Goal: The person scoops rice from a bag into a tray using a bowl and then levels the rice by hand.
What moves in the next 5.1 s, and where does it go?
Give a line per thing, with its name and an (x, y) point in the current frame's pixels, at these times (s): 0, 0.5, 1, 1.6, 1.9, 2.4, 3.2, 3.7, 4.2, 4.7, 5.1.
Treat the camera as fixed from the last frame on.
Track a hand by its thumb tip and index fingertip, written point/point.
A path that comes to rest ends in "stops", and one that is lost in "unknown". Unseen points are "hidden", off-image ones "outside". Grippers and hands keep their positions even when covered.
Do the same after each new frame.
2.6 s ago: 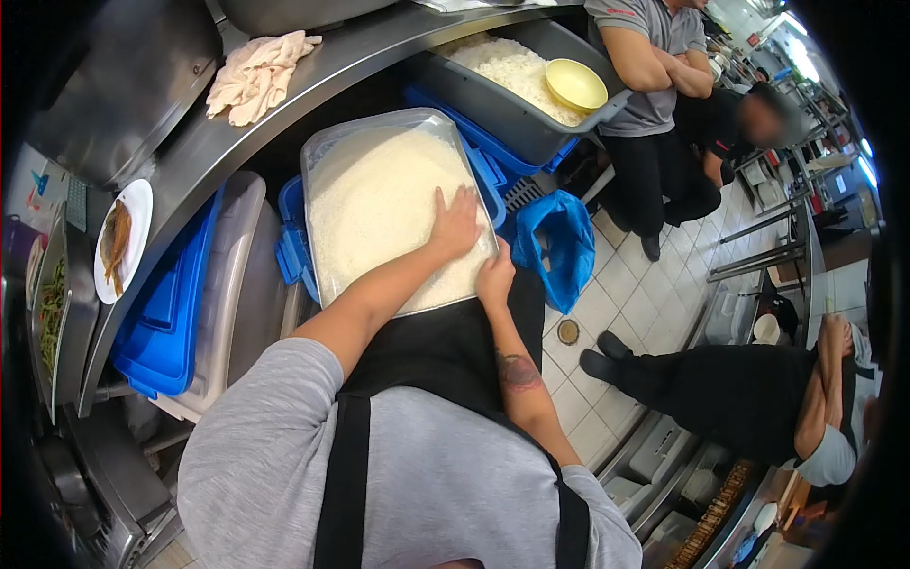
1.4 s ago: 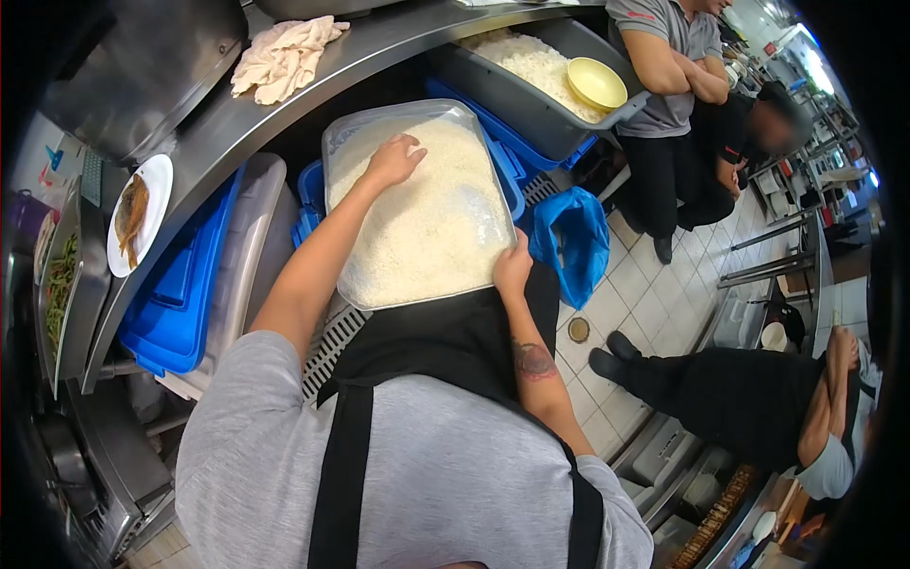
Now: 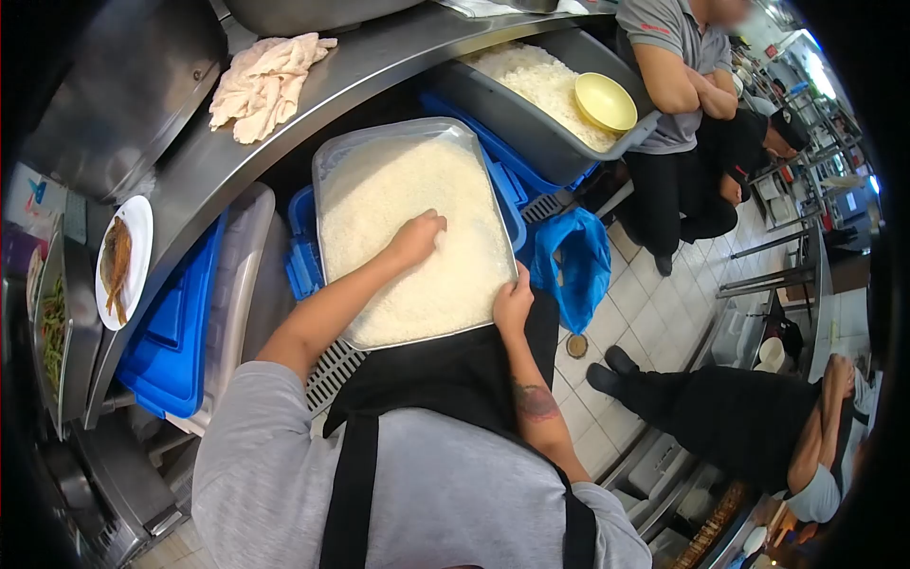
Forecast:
left hand: (430, 242)/(444, 231) (462, 158)/(459, 144) (448, 233)/(453, 226) (425, 191)/(420, 172) (426, 211)/(427, 205) (372, 175)/(354, 159) (399, 211)/(391, 189) (412, 279)/(426, 245) (434, 266)/(419, 231) (422, 244)/(422, 226) (380, 245)/(356, 215)

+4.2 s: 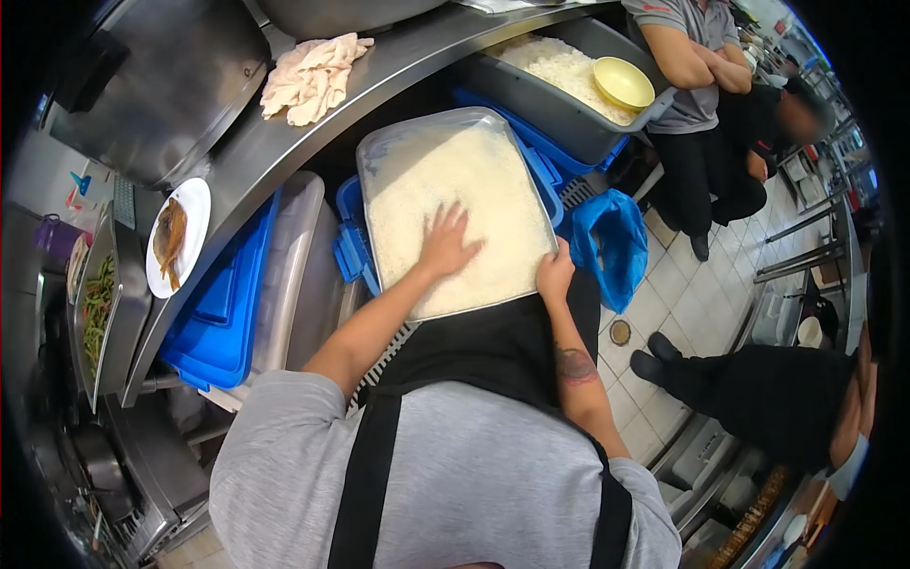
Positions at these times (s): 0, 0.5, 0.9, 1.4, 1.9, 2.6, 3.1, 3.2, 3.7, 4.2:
left hand: (478, 242)/(461, 211) (466, 219)/(464, 203) (426, 224)/(402, 197) (466, 192)/(454, 175) (468, 284)/(481, 246) (463, 257)/(471, 241) (523, 268)/(527, 238) (521, 275)/(530, 247) (446, 210)/(444, 199) (458, 179)/(448, 187)

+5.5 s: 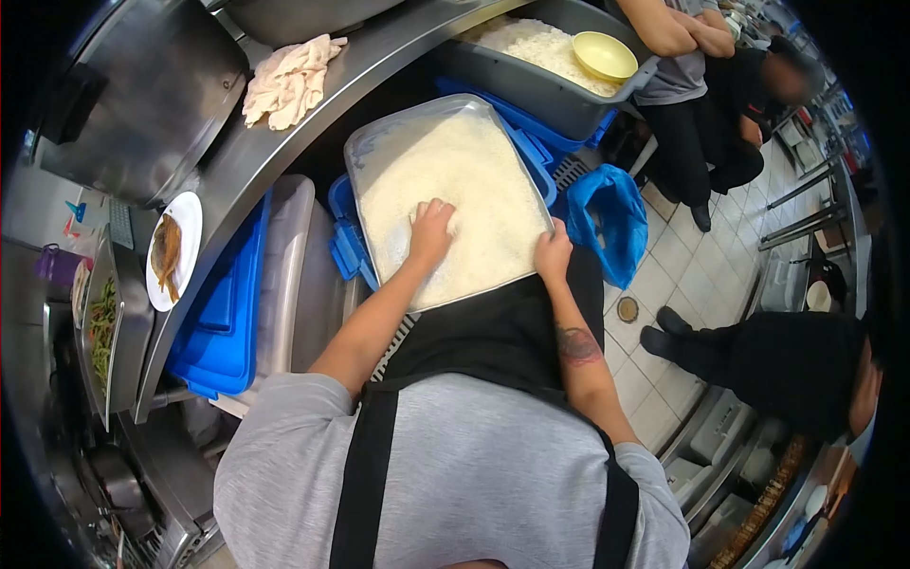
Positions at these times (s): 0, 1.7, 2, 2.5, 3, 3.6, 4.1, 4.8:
left hand: (451, 232)/(454, 212) (457, 223)/(462, 207) (448, 206)/(442, 204) (516, 257)/(522, 227) (516, 227)/(523, 202) (446, 207)/(445, 203) (435, 175)/(441, 156) (413, 203)/(376, 191)

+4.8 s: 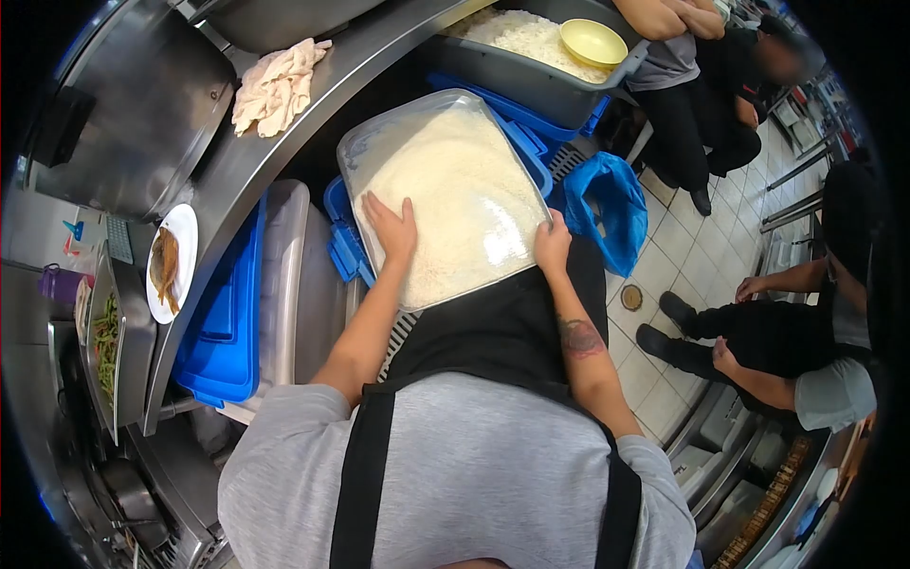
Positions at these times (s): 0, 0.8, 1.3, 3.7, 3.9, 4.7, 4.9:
left hand: (408, 201)/(370, 192) (460, 272)/(461, 240) (440, 209)/(430, 186) unknown

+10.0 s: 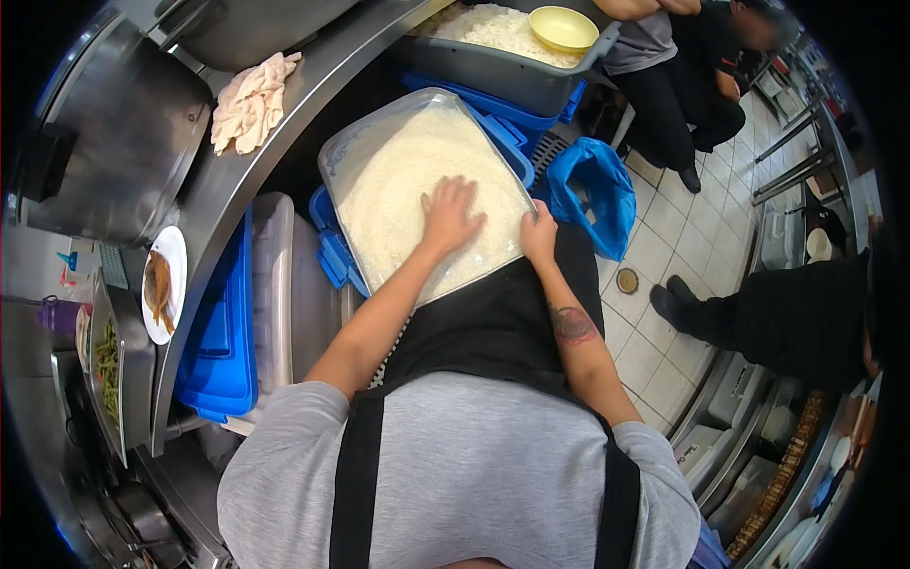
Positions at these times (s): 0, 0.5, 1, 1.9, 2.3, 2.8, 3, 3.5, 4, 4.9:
left hand: (482, 219)/(473, 185) (443, 204)/(438, 183) (434, 221)/(427, 224) (441, 233)/(407, 192) (454, 223)/(443, 192) (434, 212)/(433, 208) (421, 198)/(410, 188) (464, 240)/(459, 209) (438, 233)/(434, 224) (438, 225)/(430, 233)

